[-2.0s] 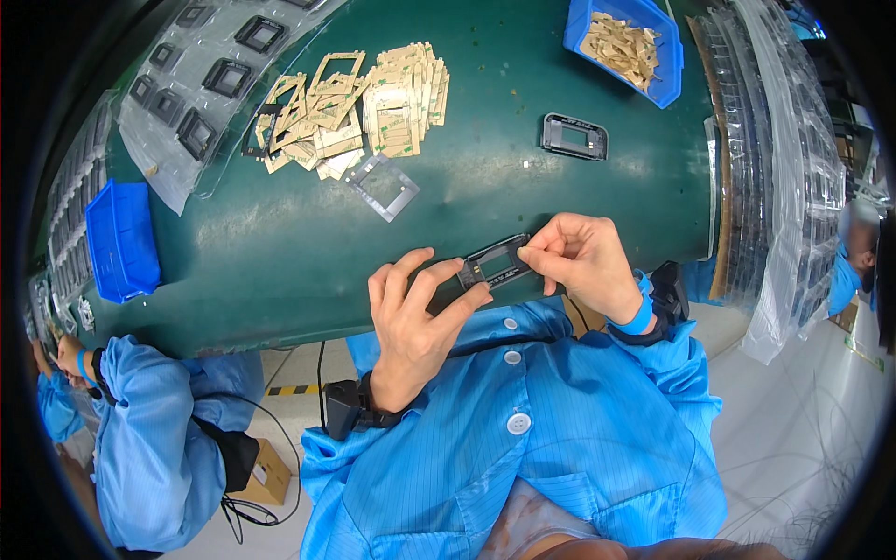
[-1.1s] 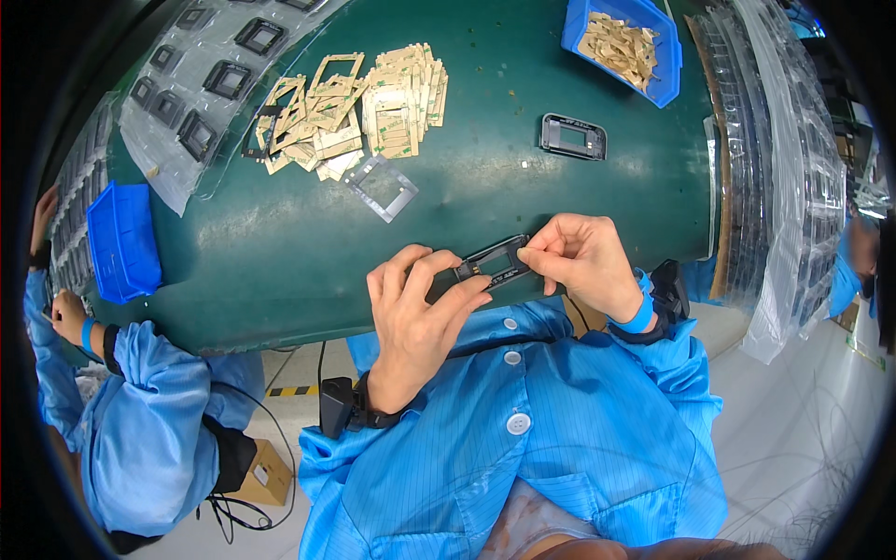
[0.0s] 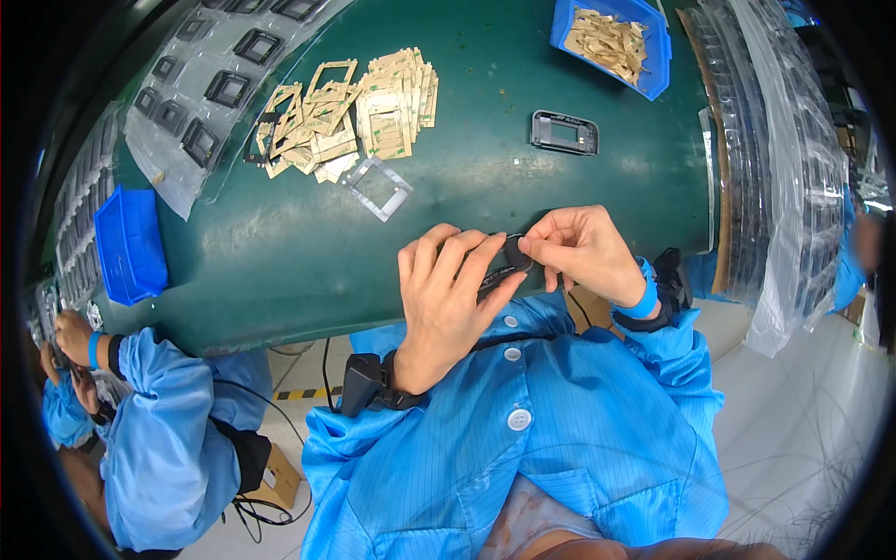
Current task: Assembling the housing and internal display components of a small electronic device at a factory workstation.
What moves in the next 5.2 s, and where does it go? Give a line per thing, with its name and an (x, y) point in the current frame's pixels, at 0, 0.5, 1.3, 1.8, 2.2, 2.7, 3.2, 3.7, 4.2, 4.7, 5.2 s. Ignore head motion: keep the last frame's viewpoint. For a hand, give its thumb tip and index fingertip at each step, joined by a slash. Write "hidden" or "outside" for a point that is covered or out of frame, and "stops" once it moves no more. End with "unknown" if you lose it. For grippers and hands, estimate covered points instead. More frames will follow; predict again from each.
left hand: (512, 276)/(499, 236) (500, 264)/(496, 238) (494, 263)/(495, 246) (495, 263)/(495, 245) (496, 264)/(495, 243) (496, 263)/(491, 242) (495, 266)/(491, 220) (497, 297)/(484, 253) (497, 298)/(490, 276) (494, 296)/(484, 276) (494, 296)/(477, 281)
right hand: (520, 242)/(526, 253) (522, 242)/(525, 254) (540, 277)/(528, 230) (530, 281)/(514, 239) (529, 282)/(515, 238) (525, 289)/(513, 242) (524, 292)/(516, 244) (526, 283)/(518, 238) (530, 287)/(515, 226) (528, 289)/(518, 235) (547, 256)/(547, 237)

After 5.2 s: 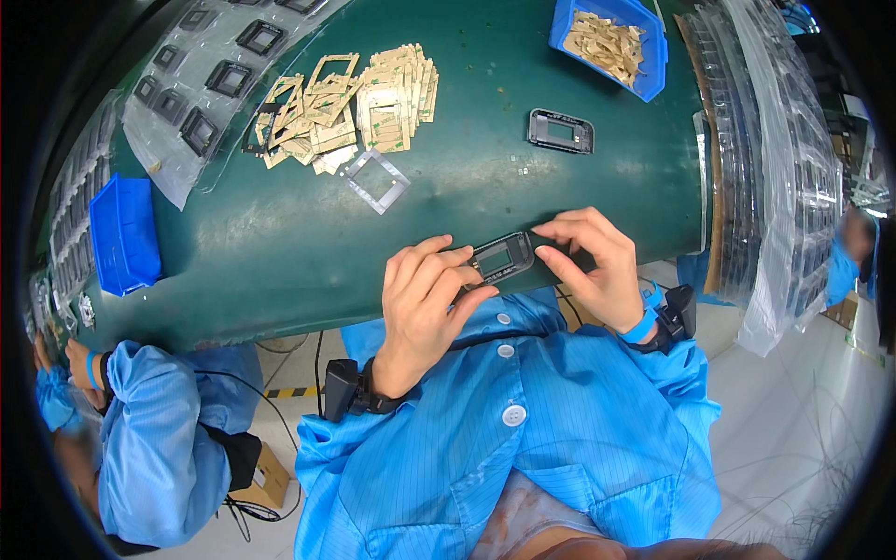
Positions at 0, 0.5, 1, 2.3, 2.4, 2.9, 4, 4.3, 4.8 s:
left hand: (488, 292)/(471, 276) (489, 291)/(469, 272) (488, 291)/(467, 271) (488, 291)/(470, 269) (488, 291)/(470, 268) (482, 288)/(476, 256) stops
right hand: (541, 253)/(542, 234) (523, 279)/(513, 230) (526, 276)/(517, 231) (527, 279)/(508, 234) (527, 280)/(507, 236) (521, 272)/(508, 232) (538, 268)/(523, 239) stops

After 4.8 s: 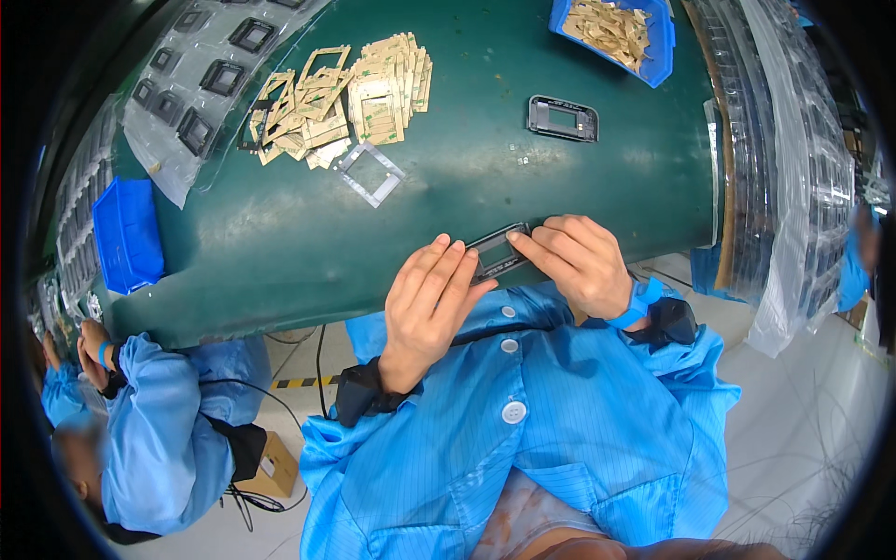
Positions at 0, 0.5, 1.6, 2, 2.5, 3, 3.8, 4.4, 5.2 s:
black plastic device housing with window: (496, 252) (495, 251) (496, 252) (497, 252) (495, 253) (495, 253) (494, 251) (495, 249) (521, 222)
left hand: (483, 283)/(473, 252) (483, 282)/(471, 252) (487, 286)/(486, 272) (486, 289)/(492, 272) (486, 285)/(506, 262) (476, 285)/(508, 264) (481, 285)/(476, 275) (484, 280)/(475, 248) (476, 224)/(492, 201)
right hand: (543, 265)/(519, 229) (542, 258)/(526, 230) (548, 269)/(531, 252) (550, 266)/(534, 251) (536, 262)/(535, 249) (536, 264)/(532, 251) (528, 276)/(518, 242) (524, 266)/(514, 229) (510, 277)/(529, 249)

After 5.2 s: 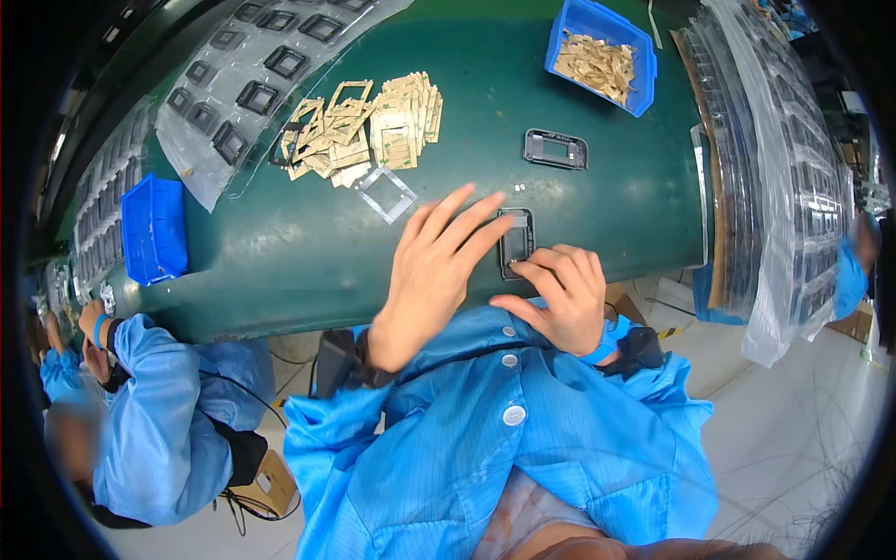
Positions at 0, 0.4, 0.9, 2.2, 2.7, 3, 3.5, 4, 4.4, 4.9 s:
black plastic device housing with window: (517, 244) (512, 257) (512, 262) (483, 169) (497, 190) (498, 210) (485, 266) (487, 269) (486, 269) (481, 240)
left hand: (477, 244)/(491, 223) (495, 280)/(489, 269) (497, 287)/(501, 276) (465, 213)/(440, 189) (475, 230)/(464, 229) (480, 248)/(474, 246) (471, 295)/(472, 285) (469, 292)/(462, 270) (467, 291)/(469, 264) (462, 265)/(457, 252)
right hand: (508, 294)/(524, 267) (541, 283)/(541, 262) (534, 290)/(528, 275) (523, 196)/(531, 170) (530, 220)/(536, 201) (532, 235)/(534, 225) (515, 291)/(508, 278) (510, 292)/(512, 266) (509, 288)/(509, 264) (507, 269)/(524, 189)

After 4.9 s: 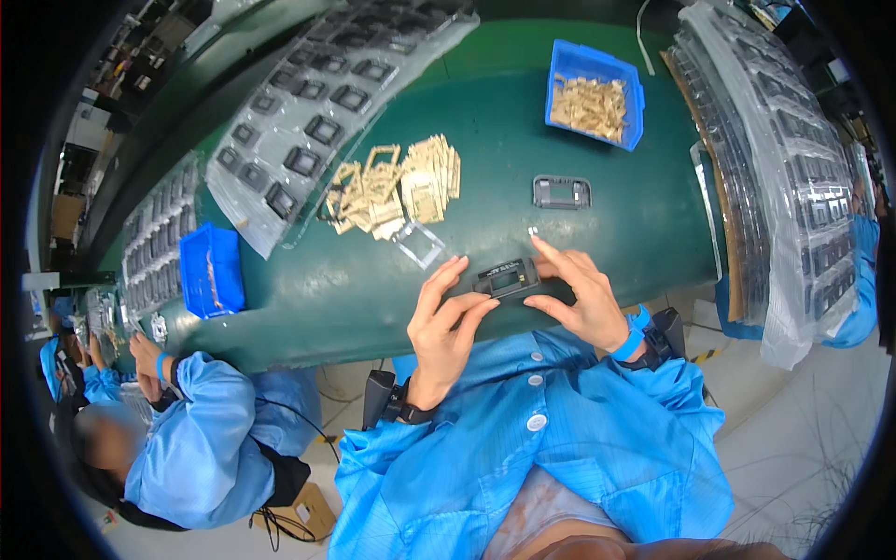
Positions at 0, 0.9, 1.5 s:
black plastic device housing with window: (505, 280) (506, 247) (508, 255)
left hand: (491, 303)/(485, 292) (494, 288)/(439, 226) (485, 285)/(487, 260)
right hand: (531, 304)/(538, 233) (535, 264)/(512, 201) (535, 280)/(518, 216)

